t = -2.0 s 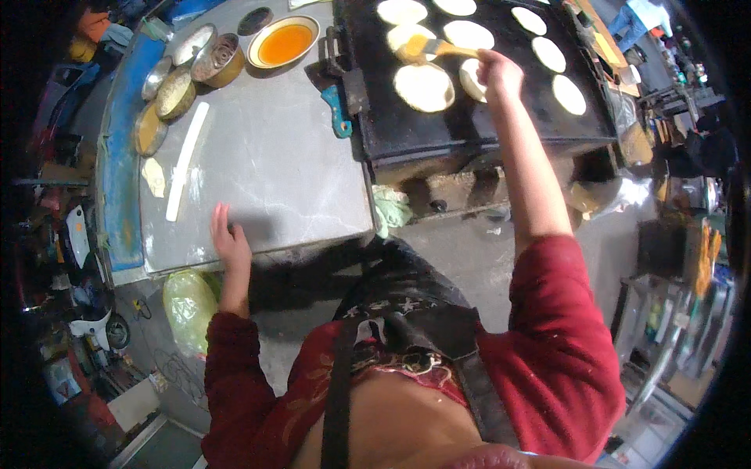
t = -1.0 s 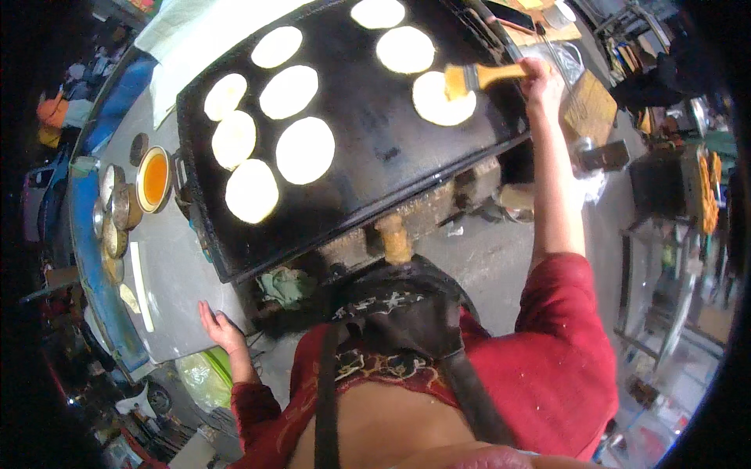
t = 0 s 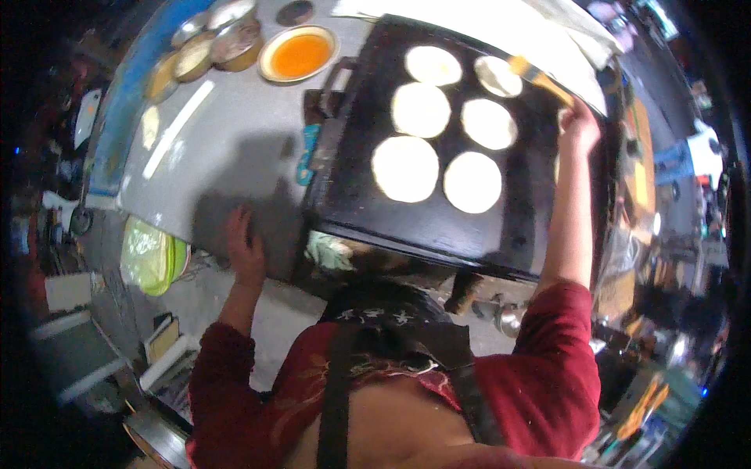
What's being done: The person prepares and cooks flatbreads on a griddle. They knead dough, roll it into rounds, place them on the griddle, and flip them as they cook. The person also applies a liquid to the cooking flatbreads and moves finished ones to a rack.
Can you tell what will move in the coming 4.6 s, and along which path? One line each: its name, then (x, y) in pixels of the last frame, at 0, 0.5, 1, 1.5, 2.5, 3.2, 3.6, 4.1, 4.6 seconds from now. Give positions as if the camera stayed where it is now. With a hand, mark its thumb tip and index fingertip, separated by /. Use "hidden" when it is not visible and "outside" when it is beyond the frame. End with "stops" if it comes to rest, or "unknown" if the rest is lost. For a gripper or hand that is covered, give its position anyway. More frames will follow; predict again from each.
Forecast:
wooden-handled oil brush: (537, 77) (304, 68) stops
round flatbread: (572, 130) (572, 130) (572, 130) (572, 130) (572, 130) (556, 122) (569, 114) (573, 128) (573, 128)
left hand: (253, 236)/(249, 214) (258, 239)/(254, 215) (251, 243)/(247, 218) (252, 240)/(247, 215) (255, 225)/(253, 203) (246, 227)/(236, 209) (243, 228)/(232, 210) (240, 223)/(232, 207) (244, 216)/(236, 201)
right hand: (577, 106)/(573, 102) (357, 62)/(352, 65) (435, 48)/(454, 41) (422, 97)/(437, 83) (404, 211)/(425, 200) (569, 123)/(575, 124) (566, 109)/(575, 109) (561, 165)/(567, 160) (558, 165)/(574, 162)

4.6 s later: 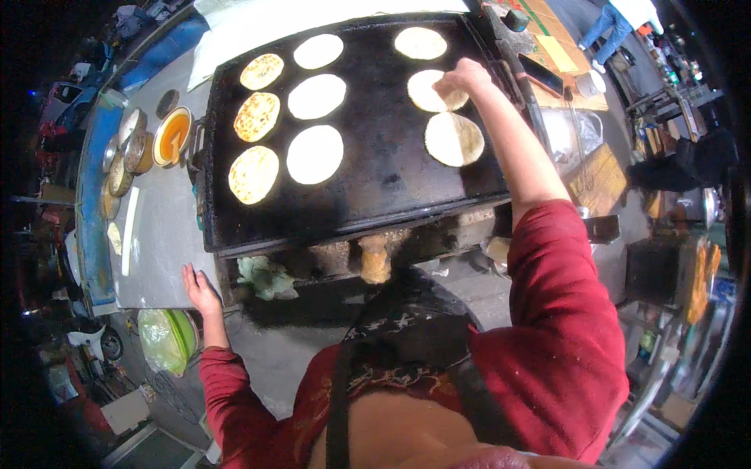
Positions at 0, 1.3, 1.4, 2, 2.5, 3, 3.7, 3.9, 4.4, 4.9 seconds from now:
round flatbread: (454, 138) (421, 155) (438, 165) (444, 135) (460, 131) stops
long metal tongs: hidden (576, 144) (576, 144) (576, 144) (569, 134) (545, 191) (469, 310) (427, 296) (438, 284) (474, 248)
golden baked flatbread: hidden hidden hidden hidden hidden hidden (346, 238) (346, 238) (358, 284) (372, 349)
left hand: (198, 273)/(189, 264) (199, 269)/(194, 259) (226, 284)/(220, 271) (444, 152)/(427, 124) (356, 236)/(322, 214) (371, 236)/(354, 231) (403, 341)/(390, 331) stops
right hand: (436, 87)/(459, 73) (396, 166)/(417, 147) (401, 199)/(414, 178) (618, 209)/(615, 206) (575, 175)/(584, 164) (620, 251)/(617, 224) (505, 336)/(502, 334) (479, 318)/(479, 317) (506, 302)/(499, 285) (518, 289)/(513, 282)

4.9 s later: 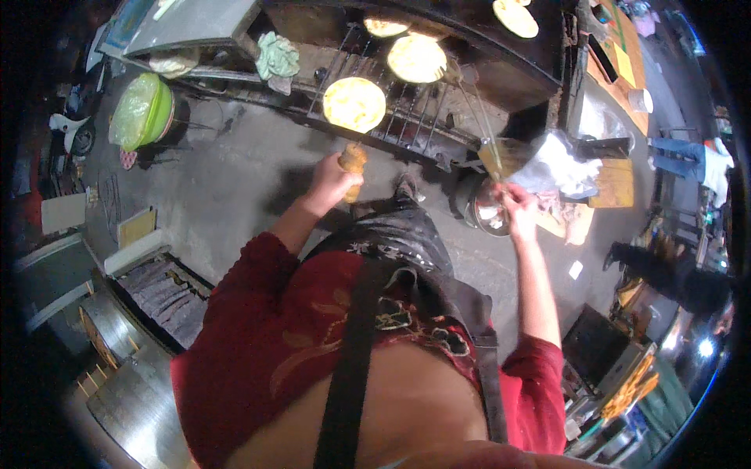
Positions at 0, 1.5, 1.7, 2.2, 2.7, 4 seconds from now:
long metal tongs: (479, 123) (410, 103) (432, 111) (468, 129) (466, 134) (440, 113)
wire rack with wooden handle: (387, 96) (373, 108) (376, 106) (370, 116) stops
golden baked flatbread: (385, 25) (372, 45) (369, 70) (346, 102) stops
golden baked flatbread: hidden (415, 54) (415, 54) (415, 54) (414, 80) (401, 106)
golden baked flatbread: hidden hidden hidden (388, 25) (388, 25) (363, 58)
left hand: (362, 177)/(357, 164) (341, 220)/(340, 207) (338, 218)/(338, 207) (338, 228)/(336, 213) (337, 228)/(335, 213) (339, 234)/(337, 221)
right hand: (500, 192)/(497, 185) (441, 155)/(438, 148) (481, 173)/(486, 147) (487, 191)/(485, 185) (507, 200)/(511, 180) (501, 164)/(504, 137)

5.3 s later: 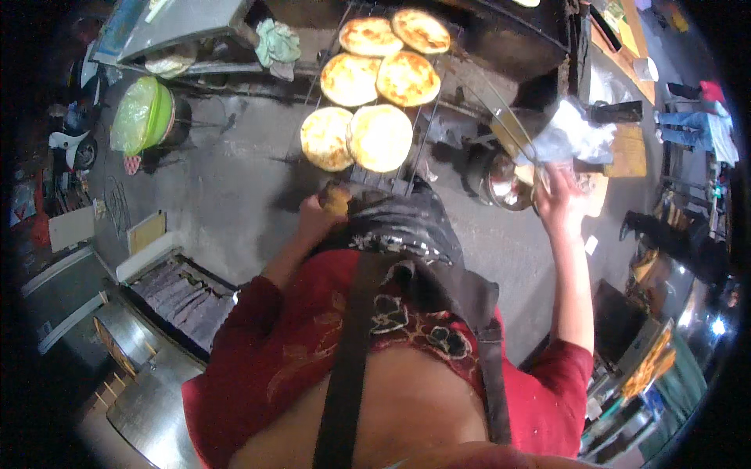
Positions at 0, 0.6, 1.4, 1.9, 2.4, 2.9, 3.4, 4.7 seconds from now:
long metal tongs: (502, 121) (446, 180) (457, 68) (429, 166) (428, 163) (461, 75) (476, 123) (390, 47)
golden baked flatbread: (329, 138) (329, 138) (329, 138) (329, 138) (359, 112) outside outside hidden
golden baked flatbread: (380, 137) (372, 144) (394, 11) (393, 4) outside (435, 11) (434, 9) hidden
left hand: (345, 215)/(339, 199) (345, 213)/(345, 197) (354, 214)/(350, 198) (356, 213)/(346, 196) (351, 218)/(345, 199) (337, 227)/(333, 210) (349, 217)/(347, 204) (358, 190)/(352, 178)
right hand: (544, 186)/(547, 167) (477, 238)/(473, 227) (490, 110)/(476, 125) (472, 228)/(468, 214) (475, 220)/(467, 214) (477, 110)/(462, 115) (491, 184)/(485, 176) (431, 86)/(438, 68)

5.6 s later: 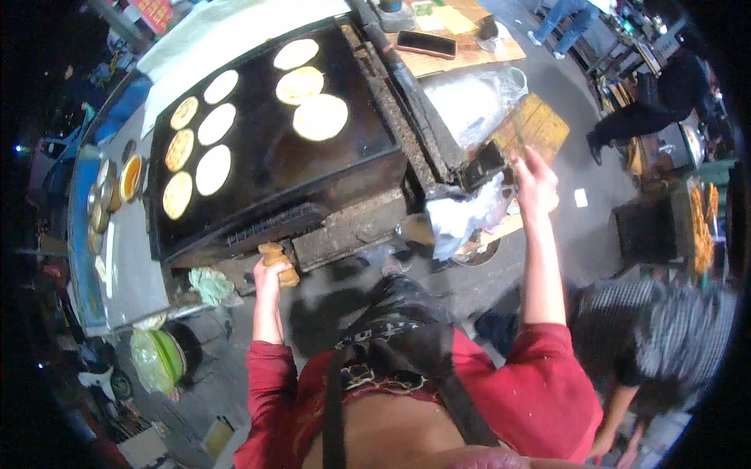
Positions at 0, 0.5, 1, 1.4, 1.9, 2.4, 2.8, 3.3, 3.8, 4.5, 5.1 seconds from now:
long metal tongs: (520, 135) (461, 98) hidden hidden hidden hidden hidden hidden hidden hidden hidden
white rolling pin: (109, 265) (109, 265) (109, 265) (109, 265) (110, 261) (100, 278) (104, 282) stops
small piece of dough: (101, 269) (101, 269) (101, 269) (101, 269) (101, 269) (101, 269) (105, 262) (121, 276) stops
left hand: (286, 266)/(280, 252) (278, 258)/(274, 245) (297, 263)/(281, 247) (244, 327)/(244, 319) (124, 292)/(115, 286) (114, 300)/(113, 298) (120, 306)/(111, 301) (116, 315)/(113, 312) (118, 312)/(113, 308) (157, 364)/(160, 359) (159, 355)/(163, 351)
right hand: (514, 160)/(525, 152) (491, 142)/(493, 128) (521, 229)/(519, 222) (266, 308)/(262, 305) (133, 275)/(130, 274) (119, 280)/(112, 271) (109, 271)/(102, 261) (119, 238)/(119, 226) (134, 188)/(135, 181) (161, 350)/(164, 347) (169, 352)/(175, 350)

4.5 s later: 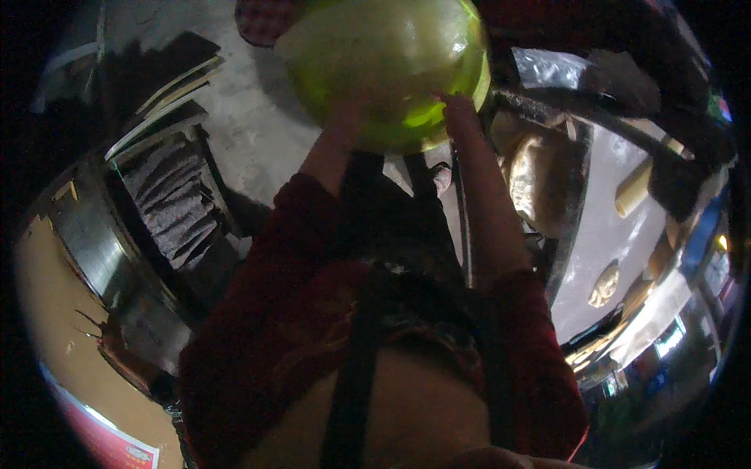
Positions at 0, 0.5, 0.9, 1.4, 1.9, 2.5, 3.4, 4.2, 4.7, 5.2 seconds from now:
large lump of dough: hidden (401, 104) (401, 116) (384, 131) (431, 173) (594, 279) (595, 284) (599, 263) (605, 255) (611, 253)
translucent plastic sheet: (378, 53) (388, 29) (388, 29) (388, 29) (388, 29) hidden hidden hidden hidden hidden
left hand: (376, 63)/(392, 75) (385, 40)/(394, 50) (391, 50)/(398, 60) (389, 62)/(397, 72) (435, 70)/(440, 79) (613, 254)/(612, 247) (626, 283)/(619, 271) (639, 237)/(649, 223) (640, 261)/(636, 248) (637, 262)/(638, 247)
right hand: (418, 93)/(418, 84) (399, 78)/(397, 79) (398, 80)/(395, 83) (397, 79)/(391, 81) (449, 222)/(499, 159) (588, 309)/(593, 293) (611, 297)/(623, 281) (604, 297)/(612, 300) (633, 265)/(635, 261) (625, 254)/(635, 261)

